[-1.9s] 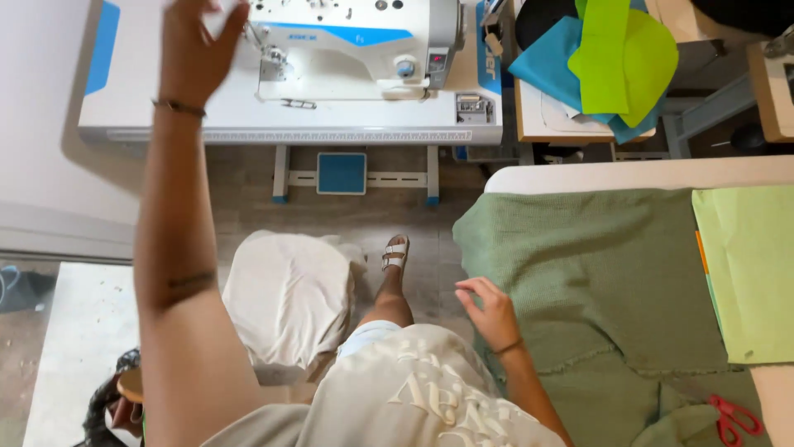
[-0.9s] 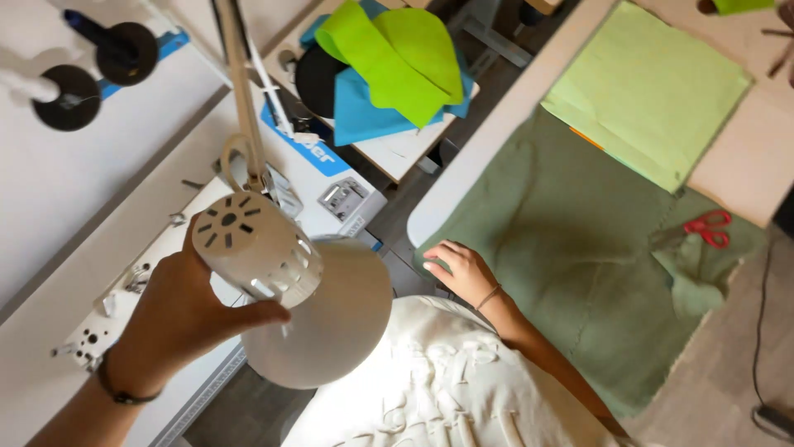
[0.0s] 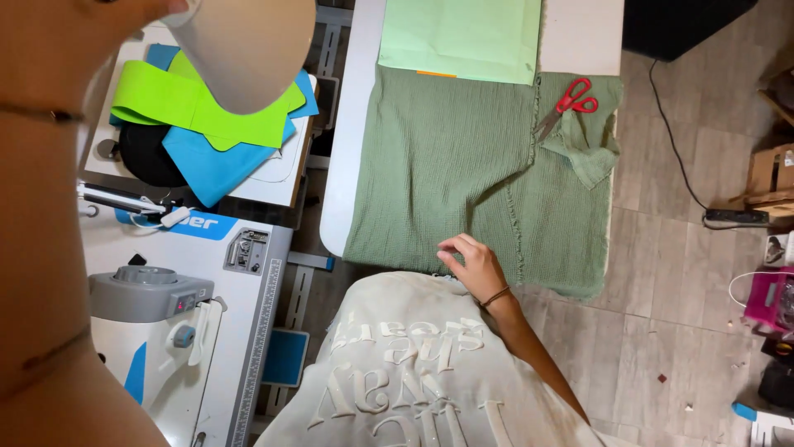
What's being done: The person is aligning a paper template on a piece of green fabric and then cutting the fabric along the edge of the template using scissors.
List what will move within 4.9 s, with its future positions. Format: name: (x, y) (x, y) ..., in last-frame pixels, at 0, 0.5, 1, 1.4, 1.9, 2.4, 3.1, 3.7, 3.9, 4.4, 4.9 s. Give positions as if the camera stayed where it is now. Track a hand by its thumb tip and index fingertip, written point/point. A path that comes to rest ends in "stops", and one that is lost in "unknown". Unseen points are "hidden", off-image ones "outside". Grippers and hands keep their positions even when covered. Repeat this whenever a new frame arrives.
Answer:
white swing-arm lamp: (246, 43) (223, 21) outside outside hidden hidden hidden hidden hidden hidden hidden
red-handled scissors: (564, 106) (564, 106) (564, 106) (564, 106) (564, 106) (564, 106) (564, 106) (547, 134) (550, 135) (570, 109) (584, 88)
green waffle-textured fabric: (478, 180) (478, 180) (478, 180) (478, 180) (478, 180) (478, 180) (477, 184) (493, 184) (490, 180) (478, 186) (486, 184)
right hand: (441, 252)/(441, 250) (430, 259)/(430, 254) (442, 259)/(443, 254) (500, 308)/(502, 303) (648, 332)/(650, 322) (750, 301)/(740, 294) (764, 114)/(757, 107) (561, 139)/(552, 132) (564, 133)/(559, 122) (591, 107)/(579, 96) (581, 100)/(593, 105)

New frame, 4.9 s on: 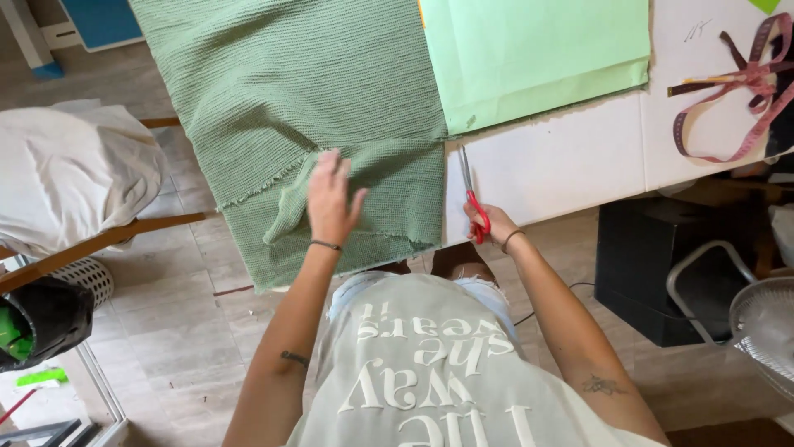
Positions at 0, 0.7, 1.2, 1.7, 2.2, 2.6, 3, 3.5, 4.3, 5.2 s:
red-handled scissors: (471, 196) (596, 152) (590, 88) (484, 199) (456, 172) (454, 166) (454, 168) (451, 155) (449, 148) (442, 126)
left hand: (365, 187)/(349, 157) (477, 145)/(491, 120) (485, 144)/(495, 120) (447, 168)/(440, 150) (441, 169)/(437, 166) (444, 172)/(440, 169) (447, 176)/(438, 169) (447, 177)/(437, 140) stops
right hand: (462, 202)/(468, 220) (569, 170)/(587, 166) (579, 109)/(606, 88) (479, 210)/(485, 225) (451, 181)/(451, 201) (449, 175)/(450, 198) (445, 180)/(454, 200) (444, 167)/(452, 190) (441, 162)/(451, 185) (433, 141)/(445, 166)

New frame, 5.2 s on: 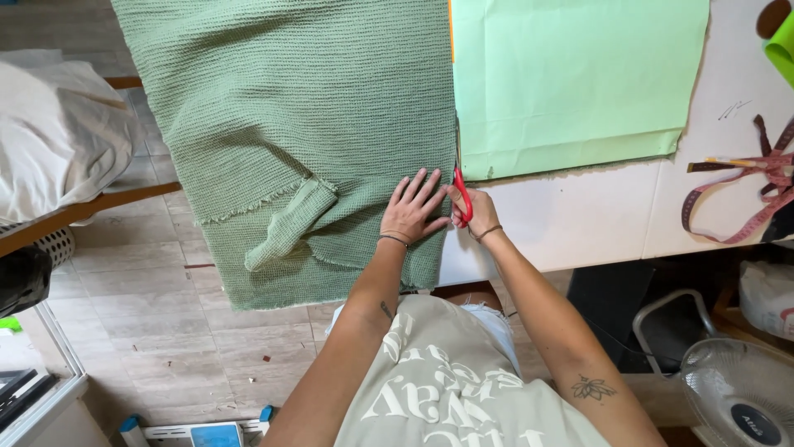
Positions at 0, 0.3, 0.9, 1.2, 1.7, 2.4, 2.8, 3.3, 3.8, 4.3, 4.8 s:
red-handled scissors: (459, 173) (460, 172) (461, 167) (461, 154) (458, 152) (458, 140) (457, 142) (459, 134) (457, 130) (456, 116) (456, 105)
left hand: (452, 220)/(448, 187) (452, 219)/(448, 187) (452, 218)/(448, 186) (452, 218)/(448, 185) (453, 219)/(449, 186) (458, 219)/(456, 185) (458, 218)/(457, 185) (460, 220)/(458, 189) (460, 220)/(460, 195) (459, 218)/(465, 191) (460, 218)/(468, 191)
right hand: (447, 183)/(454, 210) (450, 183)/(453, 209) (450, 178)/(455, 205) (453, 160)/(453, 192) (448, 164)/(455, 189) (452, 149)/(451, 179) (447, 151)/(450, 180) (456, 141)/(452, 172) (449, 143)/(452, 171) (445, 131)/(451, 159) (448, 116)/(451, 148)

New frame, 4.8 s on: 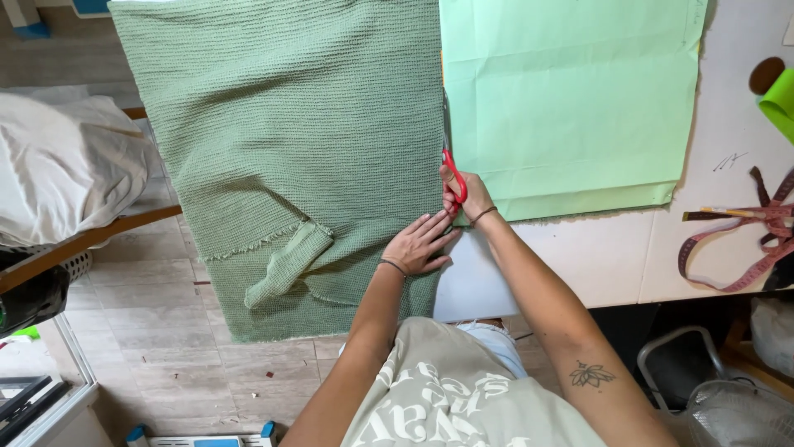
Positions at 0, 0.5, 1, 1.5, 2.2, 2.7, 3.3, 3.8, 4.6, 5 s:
red-handled scissors: (447, 151) (447, 141) (446, 129) (443, 117) (443, 111) (439, 105) (442, 87) (442, 77) (438, 53) (440, 38)
left hand: (451, 258)/(459, 232) (453, 259)/(462, 232) (452, 259)/(461, 231) (450, 257)/(459, 230) (455, 260)/(462, 225) (452, 229)/(459, 189) stops
right hand: (439, 162)/(442, 192) (437, 151)/(443, 182) (435, 138)/(440, 170) (431, 125)/(437, 156) (430, 121)/(438, 150) (428, 105)/(435, 138) (429, 93)/(436, 127) (431, 81)/(434, 116) (421, 68)/(431, 100) (423, 51)/(431, 87)

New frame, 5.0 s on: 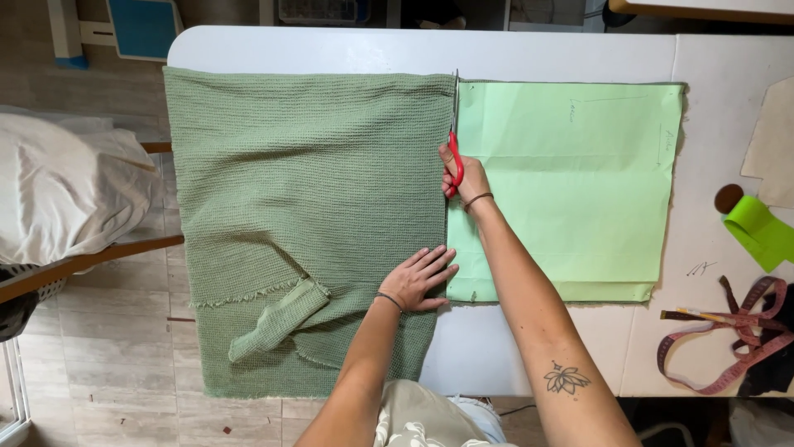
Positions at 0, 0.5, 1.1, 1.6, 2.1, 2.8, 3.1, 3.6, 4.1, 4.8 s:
red-handled scissors: (454, 134) (457, 123) (458, 115) (461, 149) (457, 146) (456, 123) (458, 116) (459, 108) (460, 99) (557, 256)
right hand: (438, 143)/(442, 172) (447, 128)/(447, 160) (447, 120)/(445, 151) (465, 148)/(450, 185) (448, 146)/(446, 178) (443, 125)/(447, 157) (443, 119)/(446, 152) (443, 110)/(448, 147) (444, 105)/(451, 137) (557, 281)/(584, 265)

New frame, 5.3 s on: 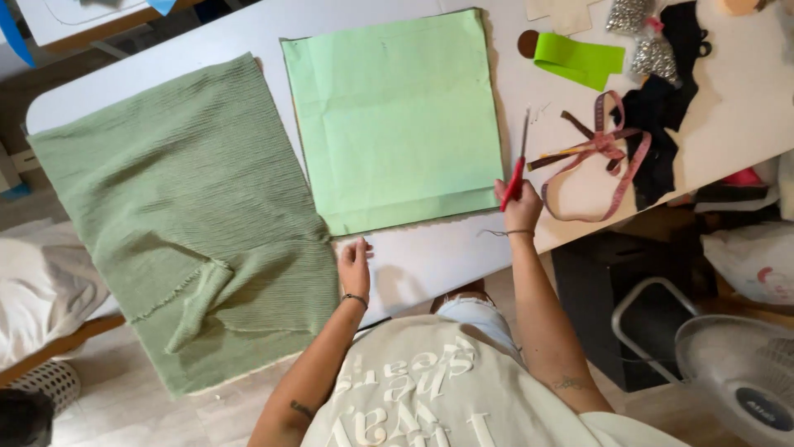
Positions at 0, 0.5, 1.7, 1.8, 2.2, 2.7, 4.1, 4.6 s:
red-handled scissors: (519, 164) (576, 176) (482, 264) (475, 261) (477, 256) (476, 258) (472, 259) (467, 254)
light green paper template: (395, 122) (388, 126) (316, 209) (309, 217) (313, 224) stops
left hand: (361, 239)/(365, 244) (409, 197)/(408, 213) (429, 244)/(431, 226) (438, 243)/(434, 222) (429, 224)/(429, 229) stops
right hand: (493, 181)/(505, 190) (561, 202)/(568, 208) (496, 266)/(490, 291) (490, 262)/(483, 287) (493, 255)/(486, 281) (493, 257)/(484, 283) (489, 255)/(481, 280) (486, 251)/(474, 277)

